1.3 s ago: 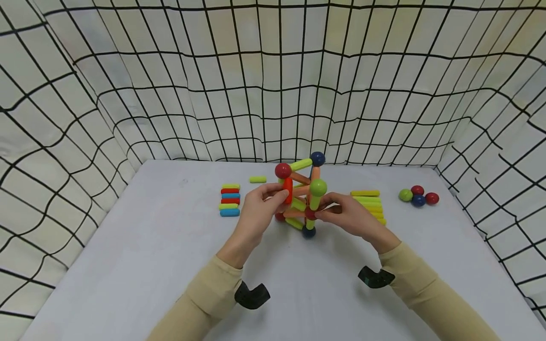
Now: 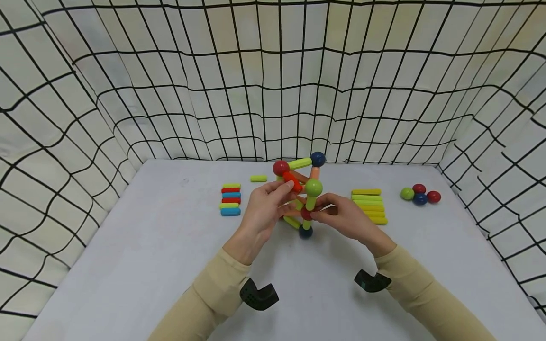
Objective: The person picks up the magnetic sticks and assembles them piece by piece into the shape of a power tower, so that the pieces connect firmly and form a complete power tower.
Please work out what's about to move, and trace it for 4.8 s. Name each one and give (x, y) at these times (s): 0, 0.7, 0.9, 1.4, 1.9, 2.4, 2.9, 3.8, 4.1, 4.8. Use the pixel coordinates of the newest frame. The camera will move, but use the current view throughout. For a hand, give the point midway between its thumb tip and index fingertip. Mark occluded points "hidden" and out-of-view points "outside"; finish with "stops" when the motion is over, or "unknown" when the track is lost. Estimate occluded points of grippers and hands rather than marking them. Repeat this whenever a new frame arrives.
magnetic stick tower: (300, 197) (299, 195) (298, 195) (299, 194) (300, 195) (303, 192) (310, 190) (307, 199) (306, 198) (313, 197)
short red magnetic stick: (293, 182) (292, 175) (291, 173) (294, 173) (295, 172) (303, 172) (313, 172) (324, 174) (324, 174) (322, 165)
left hand: (280, 182) (278, 176) (277, 175) (280, 175) (280, 175) (254, 183) (241, 196) (287, 217) (270, 191) (259, 209)
right hand: (301, 211) (296, 211) (295, 211) (294, 207) (295, 206) (306, 204) (316, 196) (318, 185) (319, 207) (318, 194)

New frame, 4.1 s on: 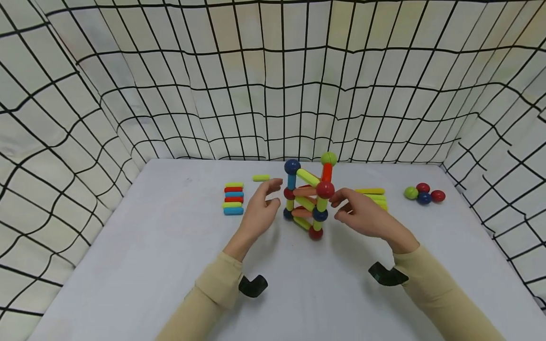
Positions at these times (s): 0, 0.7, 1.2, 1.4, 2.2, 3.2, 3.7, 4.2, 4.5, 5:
short red magnetic stick: (327, 173) (324, 164) (322, 163) stops
short blue magnetic stick: (233, 211) (233, 211) (236, 212) (238, 213) (294, 165) (303, 166) stops
left hand: (272, 191) (261, 208) (225, 212) (230, 214) (284, 167) (290, 165) (289, 163) (292, 164) stops
right hand: (321, 206) (321, 194) (319, 191) stops

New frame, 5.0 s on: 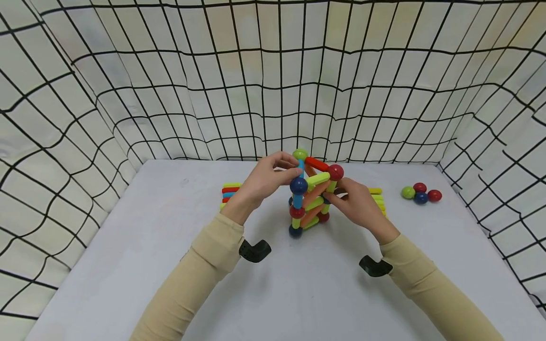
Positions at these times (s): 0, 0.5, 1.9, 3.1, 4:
short blue magnetic stick: (300, 168) (299, 168) (306, 158) stops
short lime green magnetic stick: (224, 206) (224, 206) (232, 205) (268, 163) (294, 151)
short red magnetic stick: (225, 200) (225, 200) (225, 200) hidden (240, 198)
left hand: (289, 169) (289, 179) (220, 212) (260, 170) (234, 183)
right hand: (315, 191) (314, 193) (315, 189) (324, 172) (322, 168)

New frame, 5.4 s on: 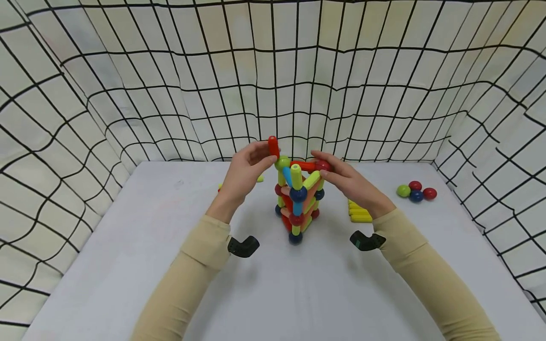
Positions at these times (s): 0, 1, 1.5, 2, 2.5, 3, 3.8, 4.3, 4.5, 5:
short red magnetic stick: (305, 166) (303, 165) (306, 166) (292, 164) (288, 172) stops
short blue magnetic stick: (288, 176) (288, 176) (291, 177) (305, 177) (311, 175) stops
short lime green magnetic stick: (296, 177) (296, 177) (301, 178) (328, 161) (326, 152) stops
short red magnetic stick: (274, 147) (281, 147) (284, 148) (284, 165) (298, 174) stops
short blue magnetic stick: (225, 195) (225, 195) (225, 195) (225, 195) (227, 195) (228, 195) (258, 153) (285, 143) stops
left hand: (263, 153) (273, 156) (274, 158) (268, 176) (235, 183) (215, 195) (249, 157) (275, 145) (274, 145) (273, 150)
right hand: (305, 163) (314, 172) (296, 199) (316, 178) (313, 173) (311, 175) (311, 175) (312, 176) (311, 176) (344, 178)

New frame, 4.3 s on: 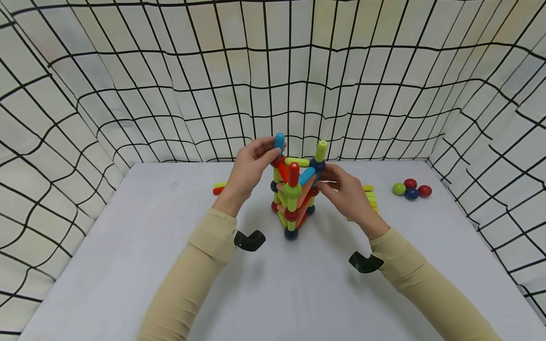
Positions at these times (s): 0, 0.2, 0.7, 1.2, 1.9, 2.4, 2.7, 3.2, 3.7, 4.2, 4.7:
magnetic stick tower: (295, 192) (295, 193) (295, 192) (294, 193) (290, 195) (296, 194) (302, 193) (308, 195) stops
short red magnetic stick: (283, 171) (283, 172) (283, 170) (283, 175) (287, 181) (296, 183) (306, 181) (312, 180) stops
short blue magnetic stick: (307, 176) (307, 175) (307, 175) (307, 175) (302, 170) (308, 170) (313, 168) stops
short lime green magnetic stick: (321, 152) (321, 151) (321, 151) (319, 150) (302, 143) (304, 142) (306, 140) (304, 141) (304, 140) (303, 141) (298, 140)
short red magnetic stick: (293, 175) (294, 175) (293, 175) (295, 176) (312, 172) (323, 169) (332, 165) (336, 162) stops
short blue magnetic stick: (279, 143) (279, 142) (278, 143) (275, 146) (266, 159) (275, 164) (284, 164) (291, 168) (295, 170) stops
red magnetic ball: (425, 191) (425, 191) (425, 191) (425, 191) (425, 192) (432, 181) (391, 148) (346, 145) (345, 143) (345, 143) (342, 141)
left hand: (269, 145) (269, 145) (268, 150) (269, 162) (267, 174) (273, 179) (282, 179) (290, 181) (280, 184) (288, 145) (291, 149)
right hand: (307, 175) (307, 176) (340, 178) (389, 185) (417, 186) (415, 175) (379, 147) (334, 141) (344, 140) (406, 161) (402, 186)

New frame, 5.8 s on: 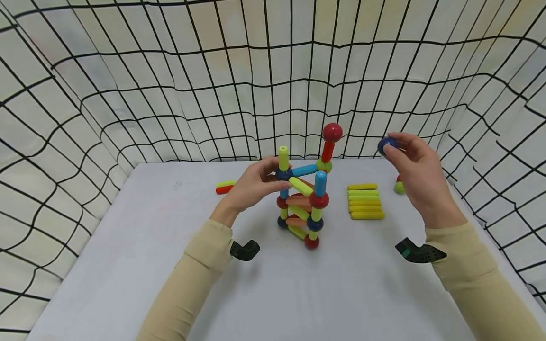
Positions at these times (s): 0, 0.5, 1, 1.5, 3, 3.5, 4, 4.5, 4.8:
magnetic stick tower: (303, 195) (308, 188) (315, 183) (315, 183) (309, 178) stops
short red magnetic stick: (319, 175) (320, 165) (326, 158) (325, 158) (313, 150) (314, 150) hidden hidden hidden
short blue magnetic stick: (304, 170) (300, 162) (307, 157) (307, 157) hidden hidden (292, 152) stops
short lime green magnetic stick: (283, 158) (286, 156) (299, 155) (298, 156) (295, 155) (299, 154) stops
short red magnetic stick: (328, 152) (316, 137) (316, 132) (315, 132) (295, 128) stops
short blue magnetic stick: (320, 184) (333, 165) (344, 155) (344, 155) (332, 143) (334, 142) hidden hidden hidden
red magnetic ball: (332, 133) (319, 118) (319, 113) (317, 113) (297, 110) stops
dark blue magnetic ball: (387, 147) (357, 146) (351, 138) (349, 137) (338, 124) stops
lime green magnetic ball: (399, 188) hidden hidden hidden (397, 187) (367, 154) (311, 141) (302, 139) (302, 138)
left hand: (279, 176) (282, 171) (295, 168) (295, 169) (293, 167) (289, 162) (289, 163) (289, 163) (291, 167)
right hand: (375, 143) (345, 143) (337, 134) (340, 134) (387, 180) (355, 151) (301, 140) (291, 136) (296, 139)

